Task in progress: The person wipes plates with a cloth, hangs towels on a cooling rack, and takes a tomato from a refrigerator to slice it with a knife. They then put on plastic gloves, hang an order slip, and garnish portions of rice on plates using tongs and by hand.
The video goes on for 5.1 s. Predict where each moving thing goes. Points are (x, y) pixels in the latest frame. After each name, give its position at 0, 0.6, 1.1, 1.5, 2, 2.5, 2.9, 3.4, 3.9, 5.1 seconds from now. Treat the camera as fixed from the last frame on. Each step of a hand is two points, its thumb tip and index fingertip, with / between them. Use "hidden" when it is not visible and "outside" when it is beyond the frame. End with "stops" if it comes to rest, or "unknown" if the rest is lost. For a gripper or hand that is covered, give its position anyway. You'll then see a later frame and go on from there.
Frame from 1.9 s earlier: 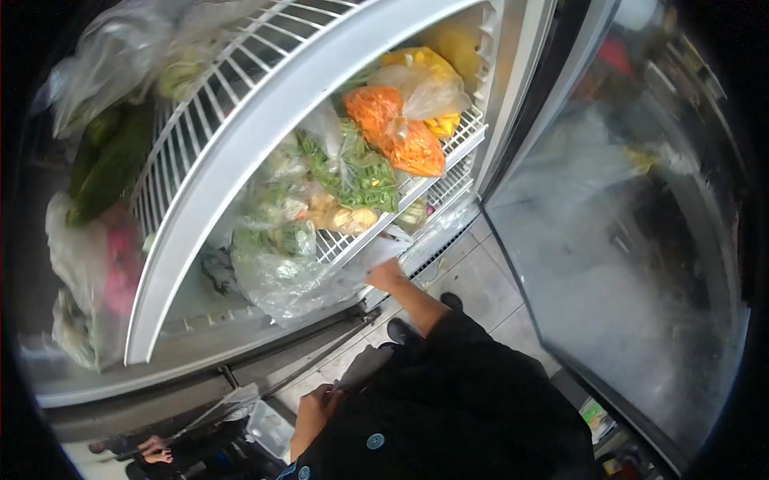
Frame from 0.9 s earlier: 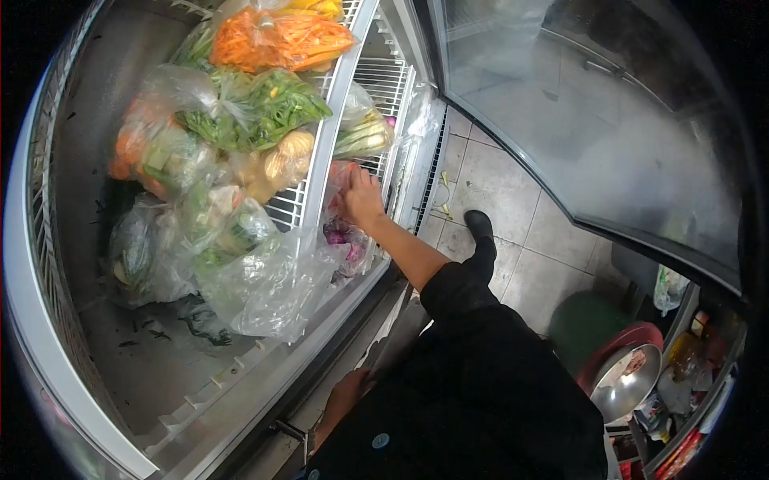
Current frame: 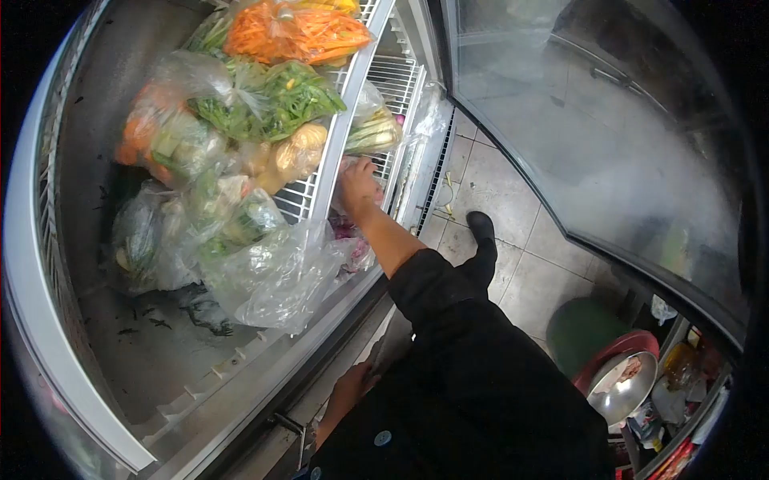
red tomato: hidden (348, 191) (397, 202) (518, 293) (654, 296) (522, 384) (377, 423) outside (434, 401) outside
grey cloth: (393, 340) (395, 329) (397, 328) (419, 320) (450, 353) (460, 392) (439, 416) (481, 392) (480, 415) (559, 468)
glass refrigerator door: (601, 144) (601, 144) (601, 144) (601, 144) (622, 46) outside (118, 345) outside outside hidden
left hand: (378, 376)/(370, 362) (380, 376)/(372, 363) (380, 377)/(374, 365) (408, 386)/(403, 372) (451, 425)/(444, 414) (450, 465)/(441, 457) (449, 475)/(439, 471) (470, 460)/(460, 458) (485, 478)/(488, 476) outside
right hand: (347, 183)/(353, 164) (342, 201)/(352, 184) (414, 199)/(391, 189) (534, 282)/(518, 269) (648, 286)/(643, 287) (521, 397)/(502, 362) (384, 425)/(318, 411) outside (425, 415)/(370, 403) outside

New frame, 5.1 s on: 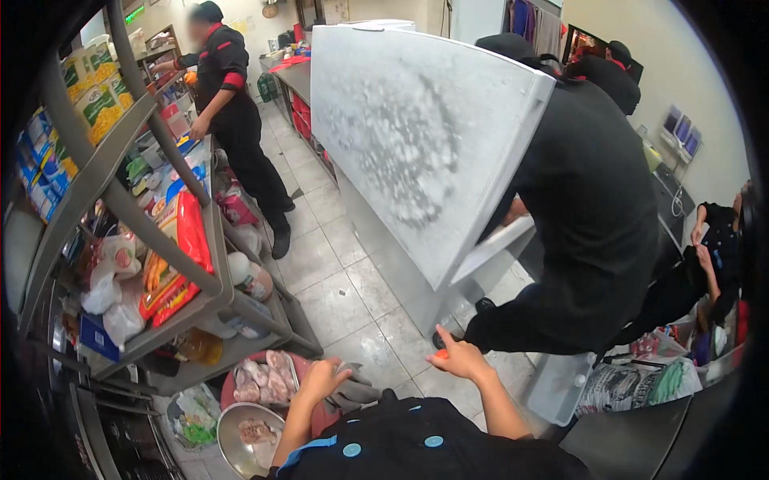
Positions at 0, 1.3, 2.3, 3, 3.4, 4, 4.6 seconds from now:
red tomato: (442, 355) (299, 130) (303, 85) (302, 75) (291, 61) (263, 63) (228, 77)
grey cloth: (354, 386) (280, 138) (331, 17) (385, 37) (385, 37) hidden hidden
left hand: (350, 365)/(340, 359) (265, 90)/(268, 92) outside (314, 30)/(317, 26) (267, 59)/(267, 58) (259, 62)/(261, 64) (225, 77)/(227, 77)
right hand: (431, 358)/(442, 325) (293, 132)/(302, 123) (298, 85)/(306, 82) (299, 74)/(306, 74) (287, 63)/(293, 60) (264, 64)/(266, 62) (245, 72)/(243, 72)

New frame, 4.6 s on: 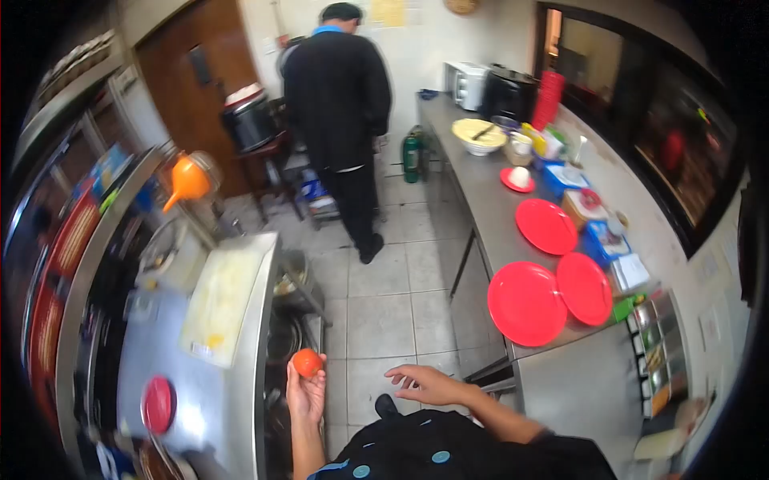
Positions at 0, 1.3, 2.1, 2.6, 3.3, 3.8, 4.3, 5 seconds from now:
red tomato: (306, 362) (287, 203) (230, 251) stops
black-handled knife: (483, 132) (447, 116) (211, 189) (209, 189) (207, 189) (206, 194) (214, 198) (206, 181)
left hand: (289, 360)/(302, 352) (290, 195)/(280, 205) (235, 252)/(223, 249) stops
right hand: (401, 388)/(393, 370) (461, 135)/(461, 133) (264, 234)/(249, 231) (262, 235)/(252, 235) (264, 234)/(250, 234) (258, 241)/(240, 239) (264, 245)/(251, 244) (258, 227)/(246, 225)

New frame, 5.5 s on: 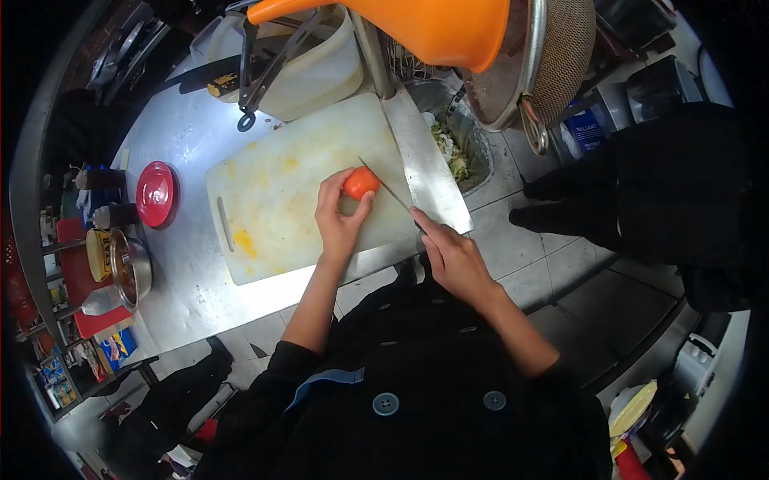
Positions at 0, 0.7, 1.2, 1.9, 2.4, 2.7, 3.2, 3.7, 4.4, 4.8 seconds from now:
red tomato: (361, 184) (361, 184) (361, 184) (357, 184) (359, 186) (359, 186) (344, 184) (338, 175) (526, 322) (599, 465)
black-handled knife: (395, 197) (393, 195) (394, 197) (397, 204) (397, 204) (392, 204) (398, 213) (459, 211) (543, 384) outside
left hand: (370, 191)/(353, 169) (369, 190)/(353, 169) (370, 190)/(354, 169) (367, 190)/(350, 170) (368, 191)/(352, 169) (369, 192)/(352, 170) (356, 187)/(335, 167) (351, 184)/(323, 155) (518, 343)/(544, 324) (590, 470)/(604, 469)
right hand: (431, 241)/(419, 211) (430, 238)/(417, 207) (429, 237)/(415, 204) (434, 247)/(424, 218) (433, 243)/(419, 214) (424, 240)/(409, 206) (431, 252)/(423, 226) (480, 259)/(481, 231) (529, 427)/(539, 417) outside

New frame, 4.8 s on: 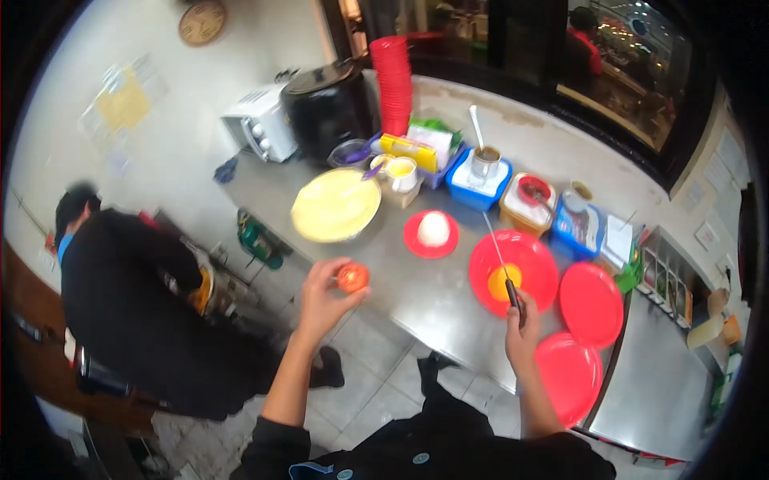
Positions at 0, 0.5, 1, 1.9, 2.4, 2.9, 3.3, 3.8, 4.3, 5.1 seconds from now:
red tomato: (352, 277) (468, 80) stops
black-handled knife: (503, 271) (521, 239) (420, 147) (376, 147) (376, 147) (376, 147) (376, 147) (376, 147) hidden hidden
left hand: (366, 287)/(349, 258) (478, 86)/(459, 69) (408, 166)/(399, 151) (380, 295)/(377, 281) (390, 130)/(390, 130) (391, 120)/(387, 137) (388, 123)/(382, 140) (396, 182)/(390, 183) (468, 398)/(487, 376) outside
right hand: (513, 306)/(517, 288) (530, 249)/(531, 237) (439, 153)/(437, 142) (411, 135)/(409, 134) (406, 143)/(407, 141) (399, 143)/(402, 142) (420, 76)/(421, 79) (477, 168)/(485, 163) (517, 419)/(518, 411) outside/(559, 476)

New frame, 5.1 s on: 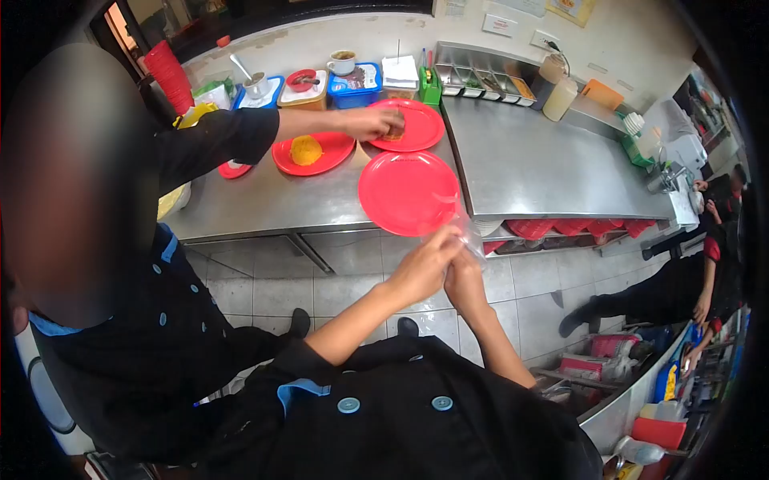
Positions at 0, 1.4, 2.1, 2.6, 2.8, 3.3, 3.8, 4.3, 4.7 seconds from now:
left hand: (437, 262)/(464, 239) (474, 276)/(472, 269) (459, 202)/(467, 199) (494, 215)/(500, 226) (516, 211)/(515, 216) (387, 249)/(374, 252) (391, 224)/(385, 225) (345, 196)/(326, 195) (329, 161)/(310, 167)
right hand: (451, 261)/(441, 244) (488, 146)/(441, 104) (553, 140)/(515, 91) (554, 186)/(520, 105) (481, 136)/(495, 87) (436, 134)/(427, 146) (438, 123)/(433, 135) (439, 121)/(433, 125) (441, 122)/(437, 108)

